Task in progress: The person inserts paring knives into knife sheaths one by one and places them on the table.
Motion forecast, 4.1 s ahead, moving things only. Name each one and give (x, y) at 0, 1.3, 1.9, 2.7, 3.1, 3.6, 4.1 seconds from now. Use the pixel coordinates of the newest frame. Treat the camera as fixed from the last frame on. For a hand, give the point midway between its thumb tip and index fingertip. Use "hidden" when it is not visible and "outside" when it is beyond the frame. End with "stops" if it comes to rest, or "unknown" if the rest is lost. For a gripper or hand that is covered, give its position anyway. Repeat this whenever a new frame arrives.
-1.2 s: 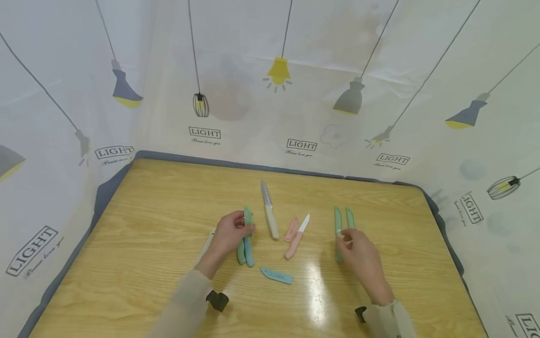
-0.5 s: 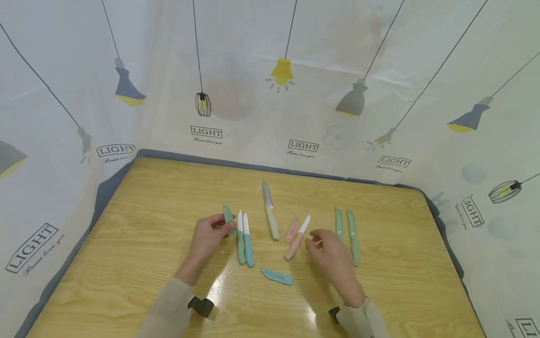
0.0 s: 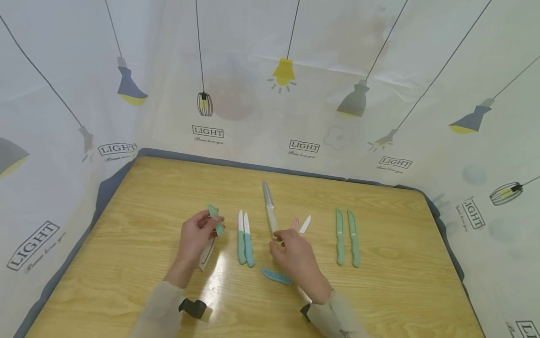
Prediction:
green knife sheath: (216, 220) (211, 220) (211, 220) (212, 219) (219, 219) (233, 222) (244, 225)
green-handled paring knife: (241, 238) (235, 235) (229, 237) (239, 236) (256, 244) (269, 248) (278, 254)
left hand: (222, 212) (217, 212) (217, 212) (218, 210) (225, 211) (238, 215) (249, 217)
right hand: (274, 236) (236, 242) (236, 244) (245, 243) (259, 242) (272, 251) (279, 255)

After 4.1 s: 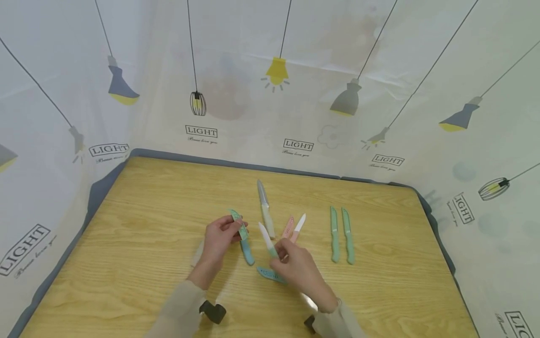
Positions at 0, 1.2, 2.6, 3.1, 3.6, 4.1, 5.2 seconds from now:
green knife sheath: (240, 224) (250, 221) (258, 223) (261, 226) (262, 227) stops
left hand: (244, 216) (253, 212) (262, 217) (265, 219) (267, 220) stops

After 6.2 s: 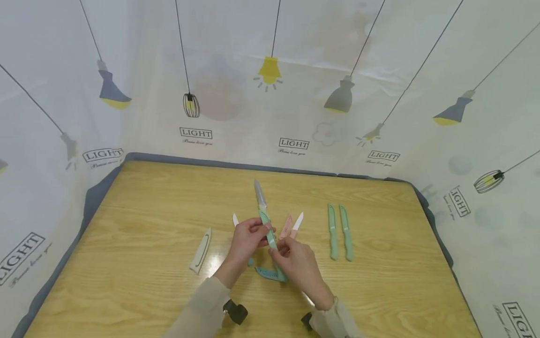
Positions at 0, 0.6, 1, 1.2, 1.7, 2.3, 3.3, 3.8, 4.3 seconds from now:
green knife sheath: (267, 225) (298, 219) (318, 217) stops
green-handled paring knife: (273, 247) (301, 240) (320, 235) (321, 234) stops
left hand: (271, 221) (260, 217) (249, 217) (246, 218) (243, 219) (244, 219) (289, 217) (288, 224) (291, 226)
right hand: (273, 246) (300, 237) (318, 236) (321, 239) (321, 235) (319, 234) stops

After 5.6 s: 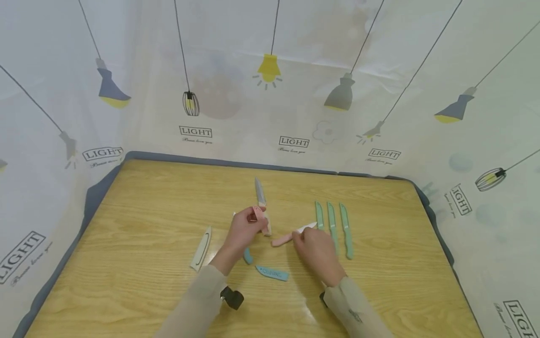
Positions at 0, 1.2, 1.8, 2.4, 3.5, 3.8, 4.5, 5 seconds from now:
pink knife sheath: (261, 219) (241, 227) (242, 228) (245, 228) (251, 225) stops
pink-handled paring knife: (294, 235) (291, 232) (292, 234) (294, 236) (283, 260) (279, 264) stops
left hand: (268, 213) (248, 219) (247, 217) (249, 218) (254, 215) stops
right hand: (299, 237) (293, 232) (295, 237) (293, 234) (281, 254) (277, 259) stops

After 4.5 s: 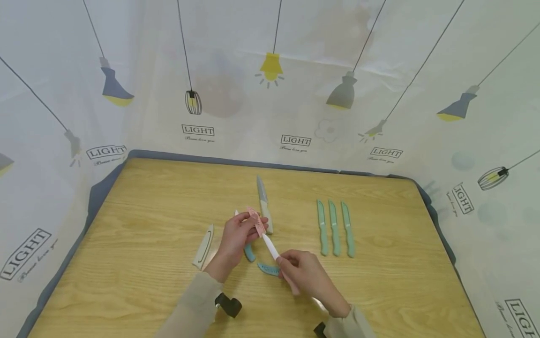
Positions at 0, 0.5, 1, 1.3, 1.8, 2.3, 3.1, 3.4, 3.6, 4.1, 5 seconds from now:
pink knife sheath: (256, 223) (257, 223) (257, 222) (258, 223) (262, 223) (263, 225) (265, 225) (267, 226) (267, 227) (266, 226) (271, 230)
pink-handled paring knife: (279, 262) (279, 260) (279, 258) (279, 257) (280, 255) (279, 253) (277, 250) (276, 247) (276, 246) (275, 244) (276, 249)
left hand: (261, 212) (260, 213) (261, 214) (262, 214) (266, 216) (267, 216) (269, 217) (271, 219) (271, 220) (269, 217) (274, 220)
right hand: (277, 255) (276, 254) (277, 252) (277, 252) (277, 250) (276, 248) (273, 245) (273, 243) (273, 243) (273, 242) (276, 247)

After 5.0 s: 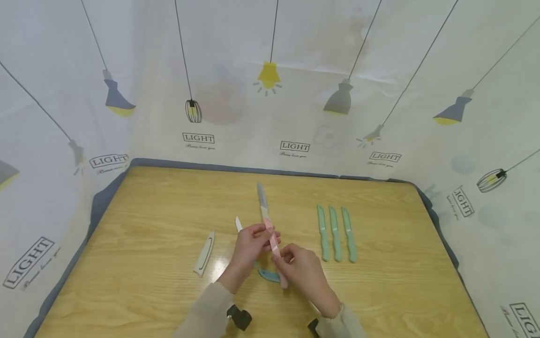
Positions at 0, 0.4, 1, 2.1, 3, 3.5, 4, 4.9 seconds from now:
pink knife sheath: (271, 235) (282, 230) (306, 219) stops
pink-handled paring knife: (277, 254) (286, 250) (308, 236) stops
cream knife sheath: (204, 254) (204, 254) (204, 254) (204, 254) (204, 255) (204, 251) (217, 233) (228, 226)
left hand: (274, 225) (270, 224) (241, 220) (216, 217) (214, 240) (211, 243) (224, 220) (231, 215)
right hand: (277, 253) (286, 248) (307, 238) (309, 236) (310, 230) (311, 233) (310, 234) (301, 231)

